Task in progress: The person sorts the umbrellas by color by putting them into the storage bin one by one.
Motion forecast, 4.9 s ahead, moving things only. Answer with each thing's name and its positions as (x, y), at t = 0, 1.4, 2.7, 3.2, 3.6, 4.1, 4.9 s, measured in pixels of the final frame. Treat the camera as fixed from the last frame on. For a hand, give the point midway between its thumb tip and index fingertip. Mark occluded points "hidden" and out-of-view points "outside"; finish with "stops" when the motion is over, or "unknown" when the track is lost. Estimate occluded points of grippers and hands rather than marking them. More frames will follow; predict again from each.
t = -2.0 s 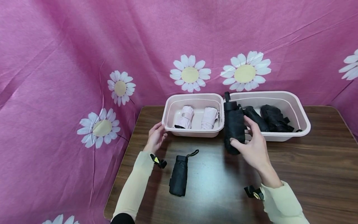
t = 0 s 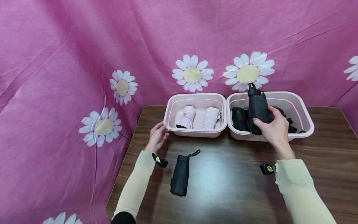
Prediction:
black folded umbrella: (258, 111) (251, 118) stops
right hand: (269, 111) (232, 120) (181, 175) (176, 182) (176, 184) (183, 187) (189, 182)

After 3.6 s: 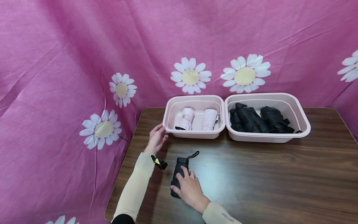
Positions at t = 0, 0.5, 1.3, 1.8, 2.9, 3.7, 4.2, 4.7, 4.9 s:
black folded umbrella: (180, 177) (183, 177) (185, 180) (184, 180) (186, 178) (193, 170) (196, 165) (198, 159) (201, 156)
right hand: (176, 185) (183, 187) (189, 183) (188, 183) (190, 179) (198, 171) (201, 166) (204, 160) (206, 158)

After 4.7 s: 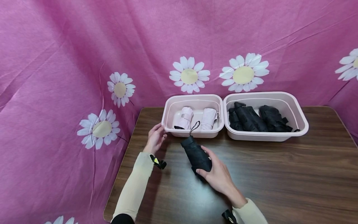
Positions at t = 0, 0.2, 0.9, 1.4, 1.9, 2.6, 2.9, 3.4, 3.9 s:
black folded umbrella: (197, 159) (199, 155) (215, 140) (236, 129) (257, 122) (274, 113) (274, 111) (269, 112) (266, 117)
right hand: (203, 160) (205, 157) (222, 142) (243, 131) (267, 124) (283, 114) (285, 112) (282, 109) unknown

